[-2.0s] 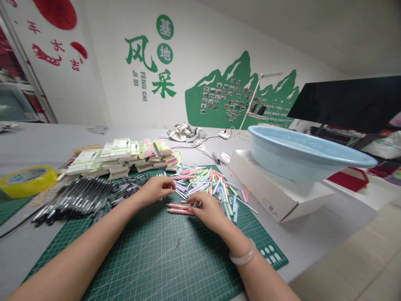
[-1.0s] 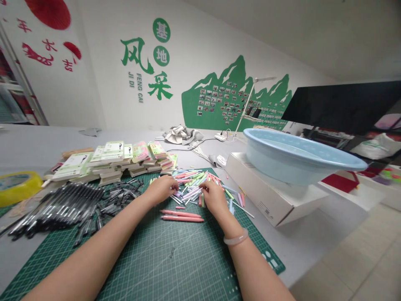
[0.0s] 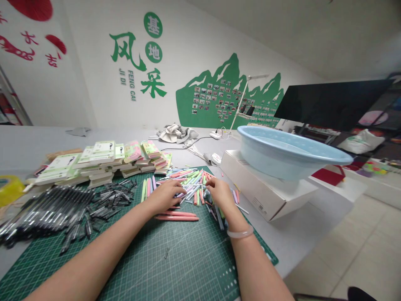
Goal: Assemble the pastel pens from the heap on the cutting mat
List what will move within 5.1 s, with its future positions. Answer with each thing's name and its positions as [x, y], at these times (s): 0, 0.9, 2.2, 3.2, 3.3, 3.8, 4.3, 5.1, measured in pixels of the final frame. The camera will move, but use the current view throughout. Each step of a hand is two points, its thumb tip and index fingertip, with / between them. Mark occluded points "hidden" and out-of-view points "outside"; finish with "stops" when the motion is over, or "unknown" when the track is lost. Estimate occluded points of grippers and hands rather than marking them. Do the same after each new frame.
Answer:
pink pen: hidden [182, 173] [176, 188] [174, 186] [175, 178] [177, 180] [178, 190] [181, 182]
left hand: [182, 199]/[188, 195] [181, 171]/[181, 169] [171, 170]/[175, 170] [171, 170]/[171, 173] [179, 176]/[179, 176] [182, 179]/[184, 179] [172, 170]/[176, 176] [177, 178]/[178, 179]
right hand: [209, 187]/[206, 186] [196, 185]/[193, 183] [184, 193]/[178, 192] [180, 198]/[177, 196] [182, 195]/[179, 194] [183, 194]/[181, 194] [180, 195]/[175, 200] [182, 190]/[178, 191]

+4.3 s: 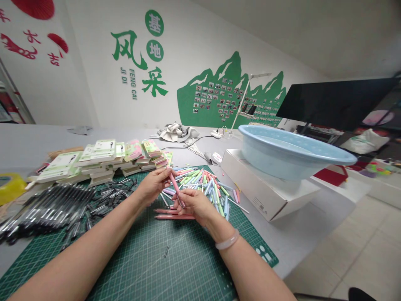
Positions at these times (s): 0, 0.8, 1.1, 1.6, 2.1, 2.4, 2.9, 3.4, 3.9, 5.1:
pink pen: [177, 189] [188, 181] [146, 182] [141, 196] [145, 187] stops
left hand: [172, 169]/[176, 175] [177, 177]/[178, 178] [152, 180]/[144, 182] [150, 188]/[146, 192] [152, 183]/[151, 184] [165, 187]/[167, 188] [171, 193]/[173, 194] [180, 194]/[180, 194] [181, 187]/[178, 190] [173, 175]/[171, 174]
right hand: [180, 194]/[174, 199] [182, 190]/[178, 190] [191, 187]/[188, 186] [199, 185]/[195, 184] [187, 195]/[180, 194] [186, 194]/[184, 195] [194, 185]/[191, 184] [201, 178]/[200, 175] [200, 179]/[200, 177] [195, 183]/[194, 182]

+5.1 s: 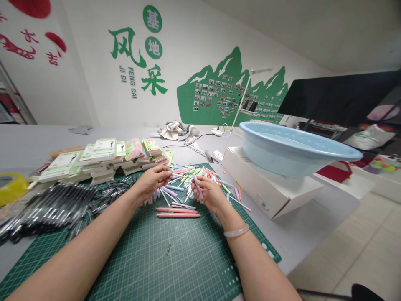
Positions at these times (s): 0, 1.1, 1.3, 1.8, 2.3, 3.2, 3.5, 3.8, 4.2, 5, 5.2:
purple pen lower barrel: [198, 188] [210, 175] [210, 174] [212, 174] [212, 175] [215, 173] [214, 174] [219, 173] [223, 172] [224, 172] [211, 177]
white pen refill: hidden [199, 183] [199, 183] [200, 183] [200, 183] [207, 184] [209, 187] [215, 186] [220, 183] [217, 184] [209, 193]
left hand: [173, 173]/[171, 172] [174, 196]/[176, 196] [177, 195]/[179, 195] [183, 194]/[182, 196] [179, 181]/[178, 179] [177, 174]/[177, 176] [172, 185]/[175, 187] [175, 185]/[176, 190] [204, 207]/[208, 207] [206, 201]/[207, 200] [188, 188]/[187, 188]
right hand: [196, 181]/[195, 180] [203, 174]/[204, 178] [206, 173]/[207, 176] [207, 172]/[207, 176] [207, 173]/[205, 176] [211, 170]/[210, 175] [210, 171]/[209, 174] [214, 169]/[212, 172] [220, 167]/[218, 170] [217, 168]/[214, 171] [202, 177]/[203, 181]

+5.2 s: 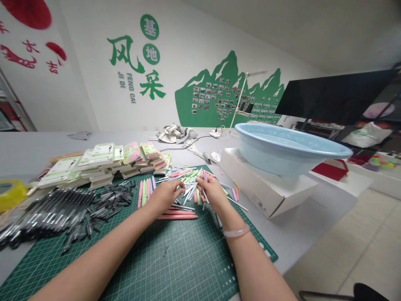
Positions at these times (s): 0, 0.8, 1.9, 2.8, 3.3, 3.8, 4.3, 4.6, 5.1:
purple pen lower barrel: [206, 178] [192, 189] [193, 186] [188, 187] stops
white pen refill: [204, 193] [192, 200] [183, 204] [184, 200] stops
left hand: [184, 189]/[184, 189] [170, 189]/[173, 191] [179, 180]/[178, 178] [183, 183]/[183, 183] [185, 184]/[185, 184] [185, 186]/[186, 185] [185, 186]/[187, 185] [182, 183]/[182, 180] [184, 184]/[184, 184]
right hand: [197, 178]/[199, 182] [187, 186]/[187, 192] [184, 188]/[184, 189] [187, 193]/[184, 190] [192, 192]/[188, 188] [193, 190]/[191, 188] [194, 191]/[191, 188] [193, 191]/[191, 187] [189, 193]/[186, 185]

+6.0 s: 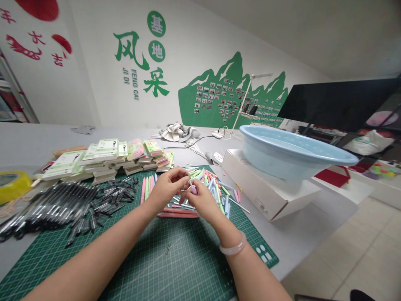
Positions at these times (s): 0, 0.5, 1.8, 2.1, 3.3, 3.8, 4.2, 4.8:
purple pen lower barrel: [193, 189] [187, 204] [179, 211] [189, 202] [190, 194] [190, 194] [192, 192] [220, 177]
white pen refill: [190, 181] [184, 189] [174, 196] [184, 186] [186, 183] [185, 182] [189, 180] [220, 167]
left hand: [189, 177]/[189, 176] [183, 176]/[181, 179] [203, 194]/[209, 193] [194, 191]/[195, 190] [180, 172]/[183, 172] [180, 176]/[183, 177] [187, 179]/[189, 168] [189, 184]/[193, 184]
right hand: [185, 192]/[186, 190] [185, 189]/[182, 194] [176, 195]/[171, 206] [187, 186]/[182, 196] [189, 183]/[185, 192] [187, 183]/[185, 194] [193, 180]/[188, 190] [223, 167]/[218, 173]

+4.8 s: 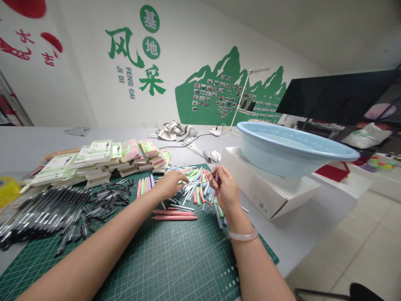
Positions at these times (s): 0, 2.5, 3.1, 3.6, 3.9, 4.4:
purple pen lower barrel: [217, 177] [235, 192] [181, 195] [178, 193] [181, 204] [177, 206]
white pen refill: [217, 166] [235, 177] [178, 183] hidden hidden hidden
purple pen upper barrel: hidden hidden [166, 164] [169, 168] [176, 179] [172, 181]
left hand: [185, 185]/[190, 184] [234, 175]/[233, 172] [166, 163]/[167, 160] [170, 167]/[171, 164] [176, 177]/[177, 174] [172, 181]/[172, 178]
right hand: [219, 166]/[214, 173] [237, 180]/[229, 187] [179, 180]/[175, 190] [178, 182]/[173, 192] [182, 182]/[178, 186] [171, 198]/[174, 196]

